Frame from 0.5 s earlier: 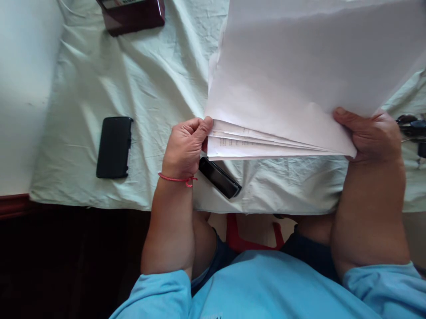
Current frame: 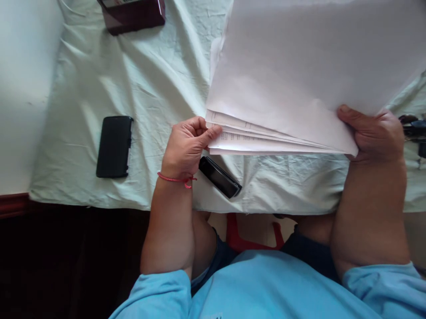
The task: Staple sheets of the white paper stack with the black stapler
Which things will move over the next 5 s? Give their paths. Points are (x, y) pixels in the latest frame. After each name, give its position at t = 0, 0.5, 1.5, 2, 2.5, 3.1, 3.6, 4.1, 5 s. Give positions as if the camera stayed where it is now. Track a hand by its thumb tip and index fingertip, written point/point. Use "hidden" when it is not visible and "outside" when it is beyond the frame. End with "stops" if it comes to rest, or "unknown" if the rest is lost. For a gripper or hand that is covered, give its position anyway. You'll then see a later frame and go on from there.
white paper stack: (303, 71) (304, 72) (289, 77) (282, 97) (276, 118) (287, 103) (296, 103) (285, 72) (296, 101)
left hand: (229, 125)/(207, 137) (203, 99)/(209, 128) (212, 110)/(208, 111) (207, 111)/(200, 102) (205, 111)/(198, 111) (231, 128)/(223, 127) (230, 131)/(219, 134) unknown

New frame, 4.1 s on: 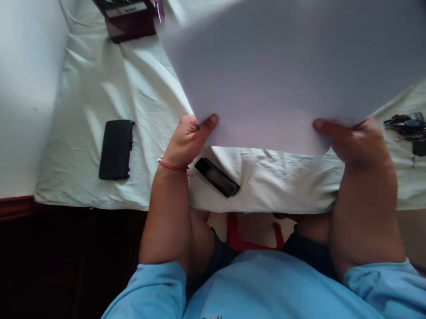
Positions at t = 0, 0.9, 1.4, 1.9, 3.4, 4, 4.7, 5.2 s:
white paper stack: (280, 75) (292, 102) (288, 102) (287, 100) (290, 101) (296, 68) (284, 91) (282, 98)
black stapler: (217, 177) (217, 177) (215, 162) (203, 145) (207, 148) (214, 175) stops
right hand: (312, 126)/(323, 116) (309, 130)/(314, 124) (308, 129)/(312, 125) (306, 131)/(312, 126) (310, 126)/(315, 119) (326, 114)/(335, 103) (311, 120)/(318, 111) (314, 116)/(319, 112)

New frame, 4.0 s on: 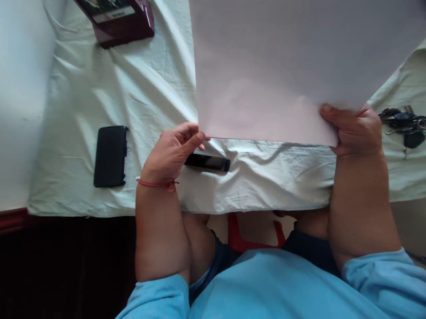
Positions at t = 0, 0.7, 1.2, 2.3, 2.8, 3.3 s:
white paper stack: (286, 66) (276, 90) (274, 97) (277, 86) (281, 81) (279, 72)
left hand: (211, 131)/(207, 137) (209, 128)/(194, 143) (216, 134)/(203, 139) (207, 120)/(194, 144) (216, 132)/(194, 147) (190, 105)/(195, 137)
right hand: (318, 111)/(327, 100) (304, 117)/(311, 108) (306, 113)/(312, 109) (310, 109)/(313, 105) (315, 106)/(319, 99) (317, 104)/(322, 99)

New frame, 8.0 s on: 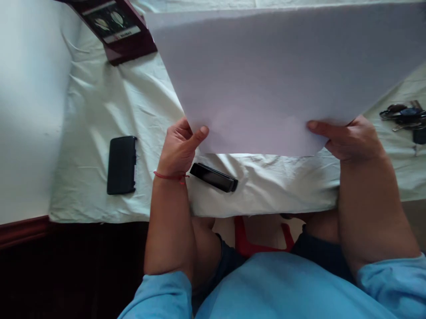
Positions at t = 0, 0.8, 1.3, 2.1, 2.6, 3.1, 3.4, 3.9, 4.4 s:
white paper stack: (270, 82) (260, 76) (272, 97) (280, 115) (283, 109) (284, 109) (282, 111) (287, 108) (274, 115)
black stapler: (214, 177) (214, 177) (214, 177) (217, 181) (199, 166) (196, 163) stops
left hand: (211, 126)/(210, 120) (209, 128)/(203, 122) (213, 124)/(209, 129) (224, 194)/(227, 177) (205, 170)/(203, 160) (203, 164)/(202, 157) (204, 163)/(202, 157) (193, 152)/(186, 147) (139, 173)/(105, 166)
right hand: (304, 127)/(313, 109) (300, 132)/(313, 119) (299, 128)/(308, 114) (296, 135)/(300, 125) (297, 134)/(303, 119) (298, 134)/(304, 121) (299, 135)/(303, 122) (299, 131)/(306, 123) (295, 132)/(297, 129)

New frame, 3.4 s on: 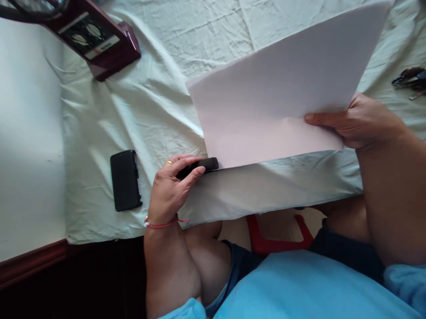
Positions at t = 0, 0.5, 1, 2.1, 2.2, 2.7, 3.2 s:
white paper stack: (281, 97) (285, 93) (273, 103) (295, 71) (300, 64) (288, 70) (274, 76)
black stapler: (198, 167) (199, 166) (206, 163) stops
left hand: (206, 166)/(204, 160) (193, 157)/(186, 152) (145, 184)/(111, 183) (164, 180)/(131, 172) (183, 167)/(158, 157) (219, 118)/(214, 122) (211, 125)/(198, 137)
right hand: (302, 121)/(306, 106) (303, 117)/(308, 106) (298, 119)/(300, 115) (312, 104)/(315, 95) (317, 102)/(323, 87) (320, 100)/(328, 85) (303, 96)/(310, 89)

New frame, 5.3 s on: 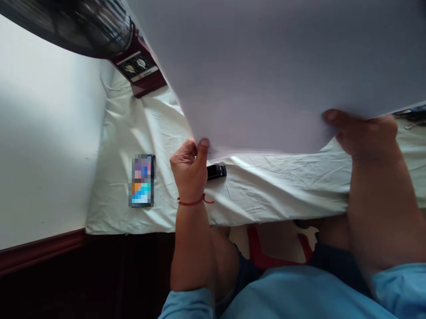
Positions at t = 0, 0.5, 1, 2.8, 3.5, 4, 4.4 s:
white paper stack: (273, 71) (281, 111) (267, 116) (275, 132) (271, 102) (268, 106) (272, 118)
left hand: (210, 137)/(205, 156) (219, 139)/(210, 139) (211, 138)/(202, 134) (216, 139)/(213, 142) (217, 140)/(209, 129) (221, 144)/(220, 144) (219, 152)/(216, 148)

